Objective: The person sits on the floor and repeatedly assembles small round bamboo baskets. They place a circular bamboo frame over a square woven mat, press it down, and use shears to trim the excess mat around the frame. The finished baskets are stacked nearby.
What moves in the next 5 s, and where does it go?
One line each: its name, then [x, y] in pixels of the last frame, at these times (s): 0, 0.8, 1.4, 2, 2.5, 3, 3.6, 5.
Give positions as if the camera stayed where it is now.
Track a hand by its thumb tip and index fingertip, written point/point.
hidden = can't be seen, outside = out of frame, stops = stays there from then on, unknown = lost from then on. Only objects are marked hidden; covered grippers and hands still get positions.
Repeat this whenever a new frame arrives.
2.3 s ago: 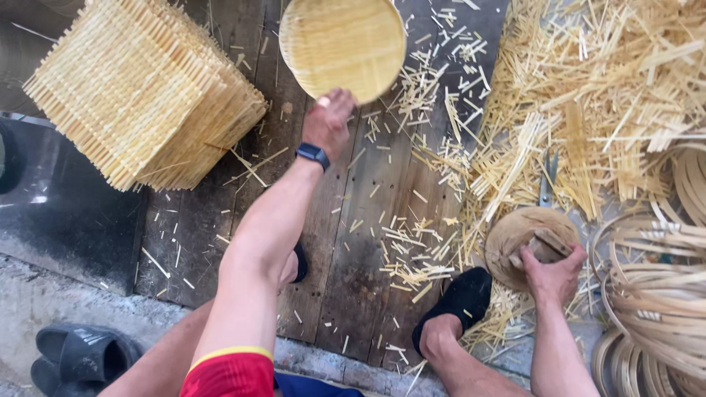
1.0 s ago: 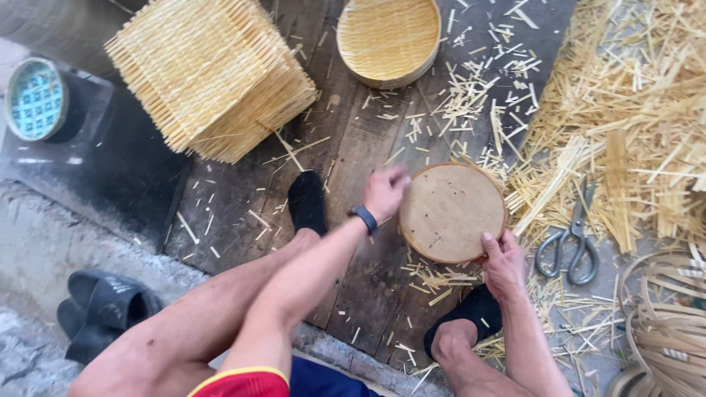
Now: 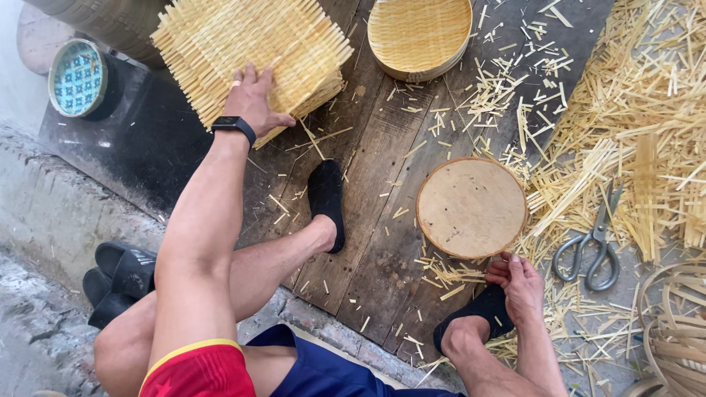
square woven bamboo mat: [252, 53] [488, 194] [491, 205] [468, 204] [471, 203] [474, 210] stops
thin bamboo ring frame: hidden hidden hidden hidden outside outside outside [468, 226]
left hand: [296, 126]/[268, 66] [417, 246]/[451, 232] [473, 252]/[497, 249] [418, 192]/[414, 184] [426, 189]/[416, 172] [408, 159]/[397, 145] [544, 171]/[568, 185] [416, 197]/[414, 188]
right hand: [515, 257]/[502, 256] [551, 257]/[531, 241] [521, 246]/[533, 238] [510, 241]/[520, 233] outside outside [667, 389]/[669, 372] [517, 243]/[523, 238]

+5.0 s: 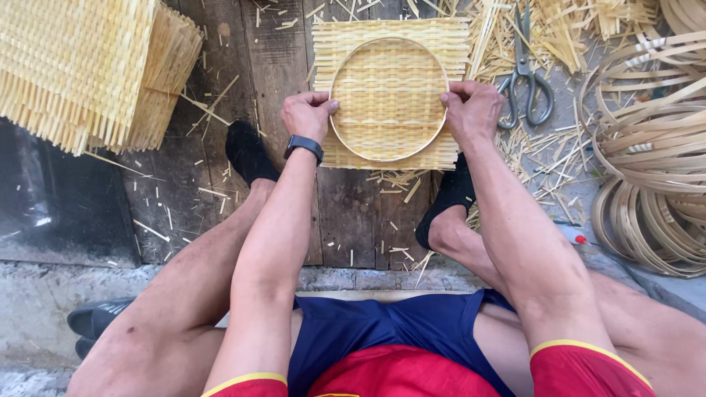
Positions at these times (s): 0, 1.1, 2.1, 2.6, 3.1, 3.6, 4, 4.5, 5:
square woven bamboo mat: [389, 94] [389, 94] [416, 61] [389, 91] [384, 92] [395, 96] [383, 99] [405, 88] [408, 108]
thin bamboo ring frame: [389, 99] [398, 105] [421, 69] [400, 83] [394, 87] [407, 90] [392, 94] [414, 88] hidden
left hand: [333, 103]/[325, 94] [343, 98]/[338, 94] [408, 11]/[405, 11] [390, 11]/[385, 12] [383, 17]/[374, 31] [353, 13]/[340, 9] [334, 60]/[333, 69] [407, 46]/[388, 27] [367, 157]/[379, 139]
right hand: [446, 95]/[450, 86] [451, 95]/[456, 90] [374, 131]/[377, 94] [412, 19]/[408, 20] [424, 16]/[417, 57] [361, 23]/[367, 32] [347, 38]/[362, 40] [514, 69]/[535, 57] [512, 126]/[534, 109]

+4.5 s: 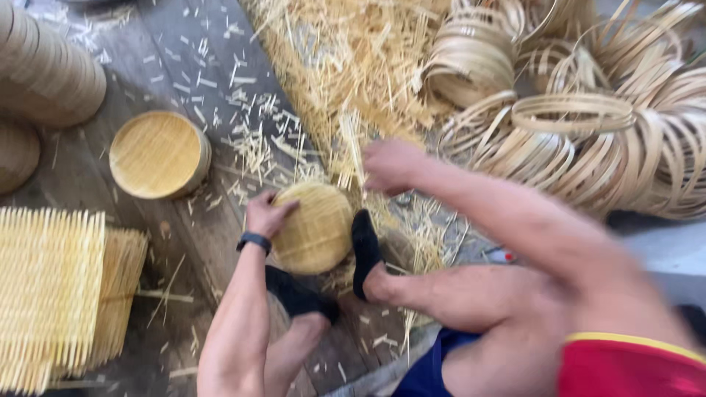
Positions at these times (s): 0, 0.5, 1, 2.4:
square woven bamboo mat: [310, 227] [318, 240] [306, 246] [321, 254]
metal shears: [396, 173] [402, 182] [412, 214] [369, 222]
left hand: [297, 201]/[280, 194] [303, 291]/[305, 272] [319, 258]/[285, 228] [346, 256]/[318, 222]
right hand: [363, 191]/[376, 177] [412, 214]/[419, 196] [413, 242]/[420, 240] [385, 219]/[393, 213]

